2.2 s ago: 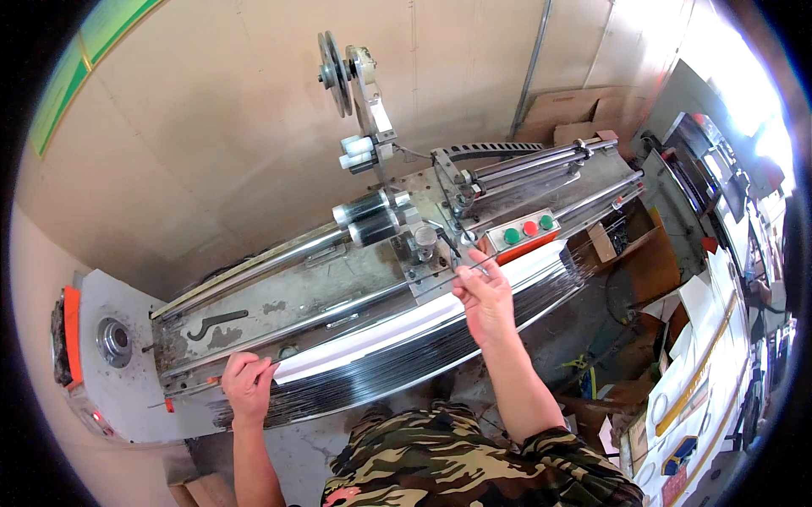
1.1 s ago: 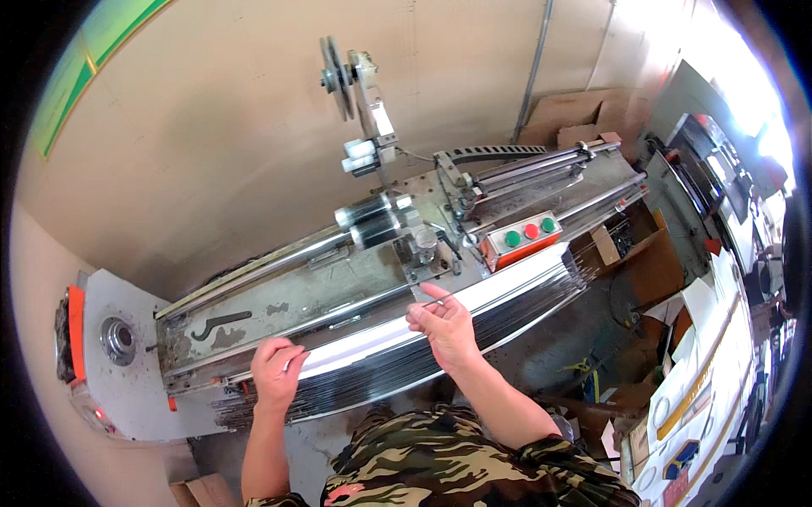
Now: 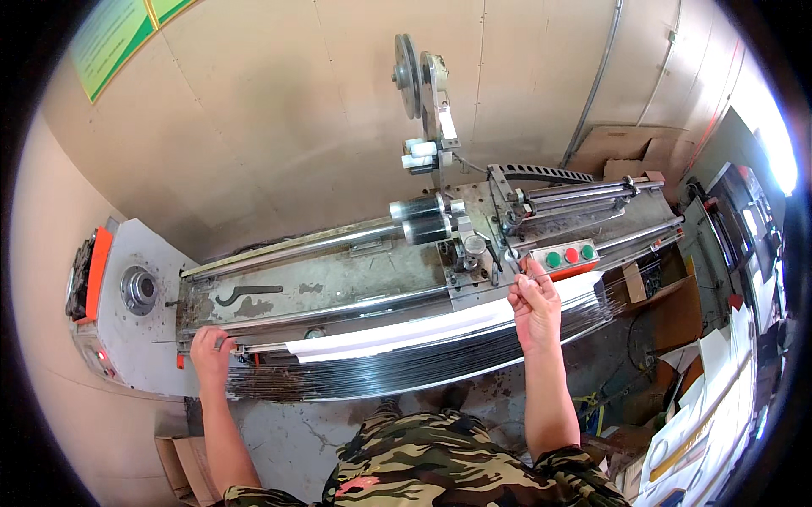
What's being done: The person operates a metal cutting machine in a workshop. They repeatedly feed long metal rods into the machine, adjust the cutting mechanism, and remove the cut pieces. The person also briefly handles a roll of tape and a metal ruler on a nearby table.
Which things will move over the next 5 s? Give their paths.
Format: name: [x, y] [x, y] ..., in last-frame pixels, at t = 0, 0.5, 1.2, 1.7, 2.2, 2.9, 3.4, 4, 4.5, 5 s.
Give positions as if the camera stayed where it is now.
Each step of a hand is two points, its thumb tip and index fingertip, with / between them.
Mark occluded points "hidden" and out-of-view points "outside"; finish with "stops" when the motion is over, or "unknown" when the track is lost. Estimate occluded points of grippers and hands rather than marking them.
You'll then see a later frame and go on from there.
thin dark metal rod: [368, 313] [373, 312] [385, 319] [391, 322] [396, 319] [396, 325] [398, 323] hidden hidden hidden
thin dark metal rod: hidden hidden hidden hidden hidden hidden hidden hidden [467, 336] [425, 317]
left hand: [232, 342]/[222, 338] [235, 343]/[229, 339] [259, 343]/[254, 341] [266, 344]/[262, 342] [273, 344]/[271, 340] [281, 348]/[278, 345] [284, 349]/[278, 346] [382, 378]/[379, 373] [432, 353]/[430, 347] [373, 330]/[375, 325]
right hand: [523, 279]/[529, 261] [523, 281]/[529, 263] [467, 304]/[479, 286] [483, 297]/[494, 277] [498, 295]/[507, 268] [483, 305]/[491, 272] [481, 307]/[494, 275] [523, 340]/[532, 327] [494, 335]/[492, 328] [465, 315]/[467, 310]

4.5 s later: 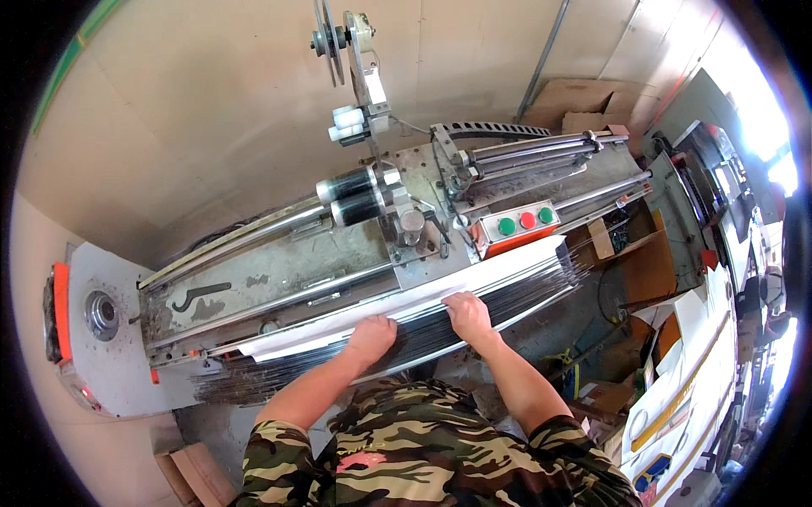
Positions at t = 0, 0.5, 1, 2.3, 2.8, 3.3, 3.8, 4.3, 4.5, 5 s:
thin dark metal rod: [420, 313] [368, 303] [371, 232] [378, 238] [372, 216] [396, 195] [384, 192] [386, 189] [396, 183] [403, 189]
left hand: [385, 334]/[383, 329] [316, 322]/[318, 316] [368, 172]/[375, 183] [364, 188]/[376, 196] [364, 187]/[369, 189] [375, 182]/[367, 178] [359, 200]/[353, 199] [359, 195]/[358, 191] [360, 195]/[357, 184] [371, 223]/[364, 194]
right hand: [449, 310]/[446, 303] [410, 297]/[412, 291] [378, 232]/[392, 232] [389, 237]/[405, 238] [381, 210]/[395, 213] [414, 196]/[418, 198] [406, 187]/[411, 188] [409, 184]/[413, 181] [415, 179]/[420, 179] [420, 190]/[422, 186]

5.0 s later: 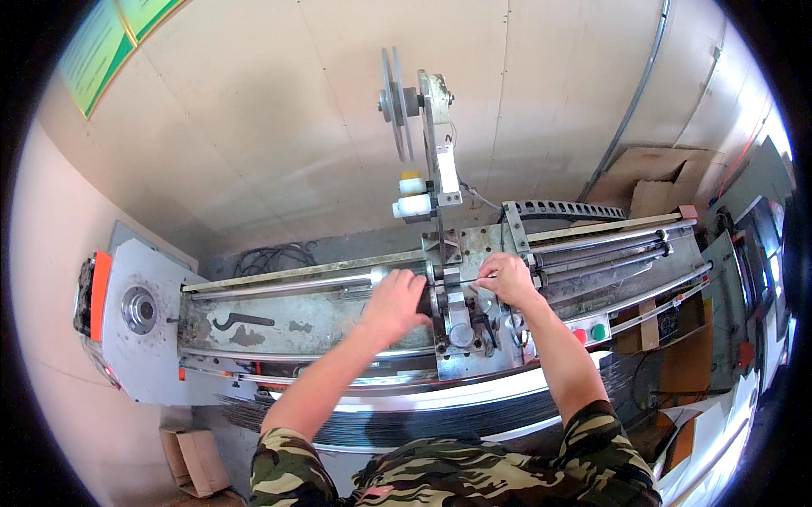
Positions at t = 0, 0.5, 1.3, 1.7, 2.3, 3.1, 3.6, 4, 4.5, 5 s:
thin dark metal rod: [462, 281] [488, 279] [500, 283] [462, 294] [371, 310] [258, 323] [273, 325] [278, 330] [279, 323] [279, 323]
sliding machine carriage with rollers and tape reel: [459, 298] [448, 294] [458, 280] [424, 287] [327, 316] [279, 321] [303, 323] [304, 324] [312, 321] [314, 324]
left hand: [422, 314]/[420, 284] [414, 298]/[415, 290] [419, 285]/[420, 278] [385, 286]/[385, 281] [285, 307]/[284, 299] [244, 316]/[244, 312] [265, 323]/[264, 319] [268, 335]/[262, 316] [252, 245]/[254, 239] [255, 246]/[258, 240]
right hand: [479, 283]/[482, 278] [564, 326]/[591, 305] [488, 401]/[491, 401] [433, 435]/[440, 436] [342, 444]/[352, 444] [330, 403]/[337, 390] [293, 330]/[318, 311] [286, 326]/[310, 311] stops

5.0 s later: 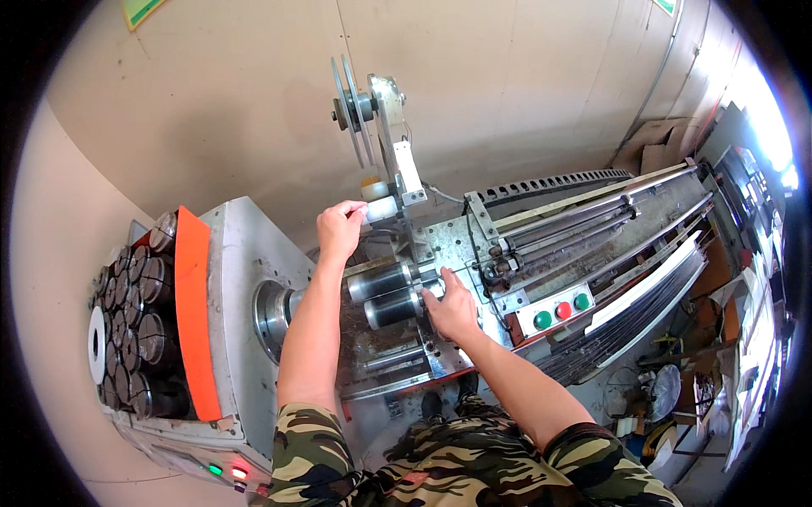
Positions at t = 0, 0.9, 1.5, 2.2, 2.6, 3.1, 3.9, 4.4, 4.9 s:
sliding machine carriage with rollers and tape reel: [440, 285] [445, 281] [450, 278] [454, 276] [455, 274] [450, 277] [452, 272] [450, 272] [455, 267]
left hand: [363, 210]/[363, 205] [370, 209]/[369, 205] [375, 209]/[373, 205] [380, 207]/[379, 204] [382, 207]/[381, 205] [369, 304]/[361, 272] [367, 296]/[369, 273] [366, 294]/[370, 269] [372, 292]/[375, 266]
right hand: [425, 292]/[445, 269] [431, 288]/[452, 267] [434, 286]/[456, 263] [438, 284]/[459, 263] [440, 282]/[461, 262] [439, 280]/[461, 260] [443, 275]/[464, 256] [441, 272]/[459, 255] [445, 269]/[464, 252]

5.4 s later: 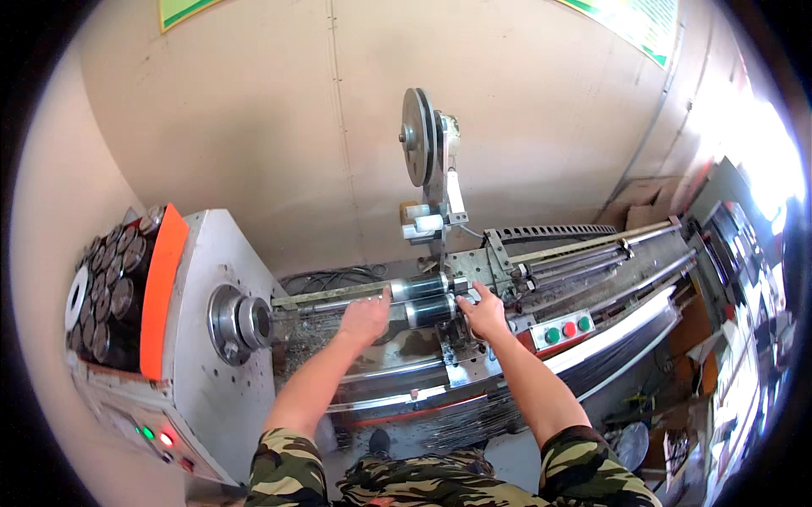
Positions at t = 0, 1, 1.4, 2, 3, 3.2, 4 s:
left hand: [377, 313]/[385, 289] [374, 311]/[380, 286] [376, 309]/[383, 284] [373, 311]/[381, 289] [370, 310]/[380, 286] [370, 310]/[380, 287] [361, 303]/[355, 280]
right hand: [459, 300]/[475, 285] [454, 300]/[465, 286] [454, 300]/[464, 286] [451, 299]/[463, 285] [450, 299]/[461, 285] [451, 299]/[462, 286] [472, 286]/[481, 275]

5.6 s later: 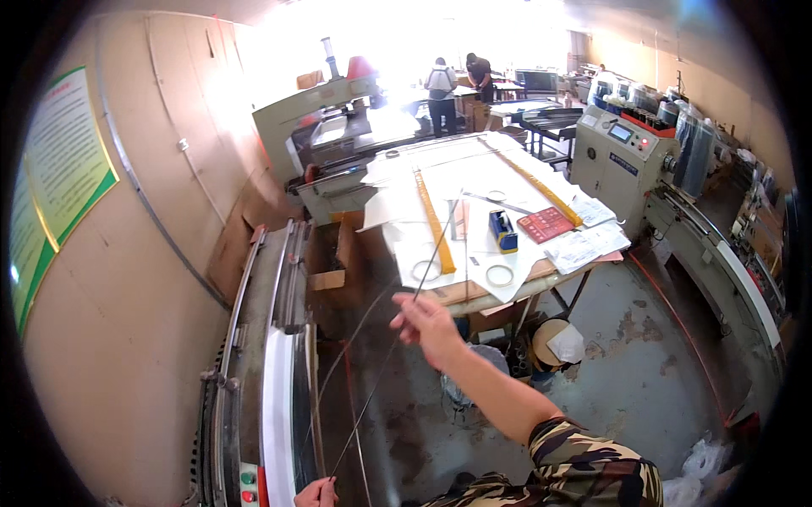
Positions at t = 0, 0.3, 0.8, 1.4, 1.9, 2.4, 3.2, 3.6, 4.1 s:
thin dark metal rod: [384, 368] [421, 260] [456, 229] [457, 227] hidden hidden hidden hidden hidden
left hand: [329, 484]/[333, 479] [372, 322]/[376, 333] [428, 251]/[424, 259] [383, 368]/[375, 362] outside unknown
right hand: [406, 304]/[396, 300] [462, 309]/[463, 299] [511, 370]/[509, 373] [454, 362]/[453, 363] [351, 487]/outside outside outside outside unknown

